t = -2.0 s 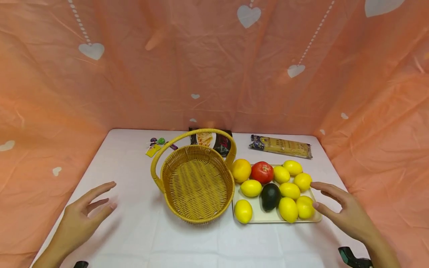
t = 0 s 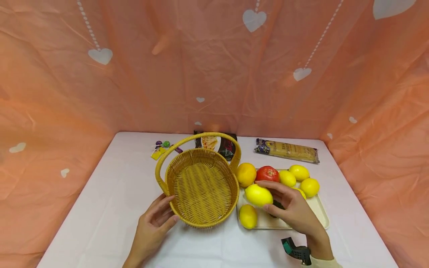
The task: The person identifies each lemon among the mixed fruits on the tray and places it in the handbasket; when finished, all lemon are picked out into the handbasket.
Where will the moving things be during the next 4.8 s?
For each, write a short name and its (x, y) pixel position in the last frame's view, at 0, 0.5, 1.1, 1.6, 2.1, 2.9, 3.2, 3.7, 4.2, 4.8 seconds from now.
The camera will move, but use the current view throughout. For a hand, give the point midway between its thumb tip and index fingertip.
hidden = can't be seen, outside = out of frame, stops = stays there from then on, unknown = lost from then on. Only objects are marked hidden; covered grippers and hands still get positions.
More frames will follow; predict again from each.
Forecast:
yellow lemon: (259, 196) (211, 204) (193, 211) (191, 206) stops
yellow lemon: (295, 216) (295, 216) (295, 216) (295, 216) (295, 216) (294, 215) (295, 213) (261, 196) (220, 207) (194, 211)
right hand: (258, 194) (208, 205) (191, 207) (248, 192) (295, 206) (293, 214) (293, 210) (264, 195) (217, 205) (188, 211)

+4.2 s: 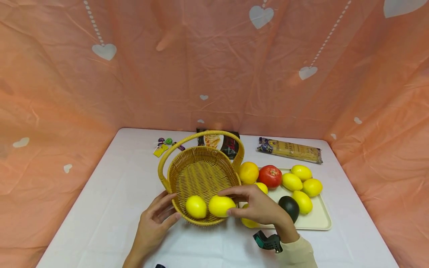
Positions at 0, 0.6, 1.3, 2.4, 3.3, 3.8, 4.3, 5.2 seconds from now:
yellow lemon: (222, 206) (196, 209) (203, 207) stops
yellow lemon: (302, 203) (302, 203) (302, 203) (302, 203) (303, 196) (257, 193) (222, 207) (224, 199)
right hand: (220, 204) (190, 209) (258, 194) (308, 208) (307, 197) (261, 192) (220, 205) (229, 194)

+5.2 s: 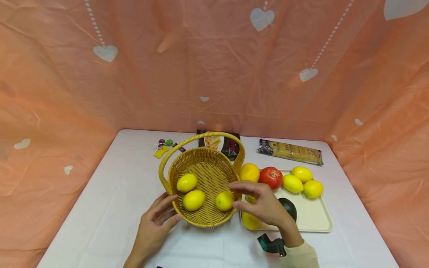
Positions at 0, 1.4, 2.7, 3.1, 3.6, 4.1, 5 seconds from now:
yellow lemon: (225, 201) (212, 197) stops
yellow lemon: (313, 189) (311, 191) (245, 199) (212, 213) (195, 213) (190, 209) (190, 209)
right hand: (229, 196) (311, 186) (244, 195) (208, 211) (201, 209) (254, 190) (261, 197)

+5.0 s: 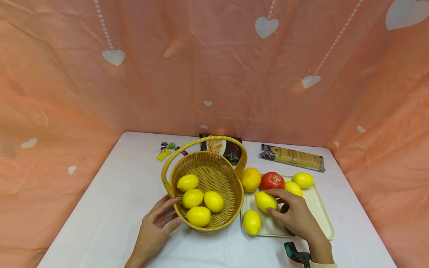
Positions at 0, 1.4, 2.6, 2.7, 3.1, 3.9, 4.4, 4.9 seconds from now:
yellow lemon: (266, 202) (201, 215) (205, 215) stops
yellow lemon: (294, 189) (294, 189) (294, 189) (294, 189) (293, 191) (304, 191) (275, 198) (233, 208)
right hand: (262, 201) (195, 216) (304, 194) (303, 192) (293, 190) (306, 190) (277, 195) (231, 206)

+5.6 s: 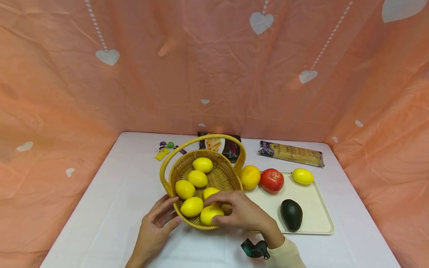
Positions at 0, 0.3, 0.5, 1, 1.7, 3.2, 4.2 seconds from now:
yellow lemon: (252, 220) (252, 220) (252, 220) (252, 220) (259, 207) (226, 202) (226, 202)
right hand: (206, 213) (235, 202) (255, 207) (259, 222) (255, 205) (266, 183) (300, 175)

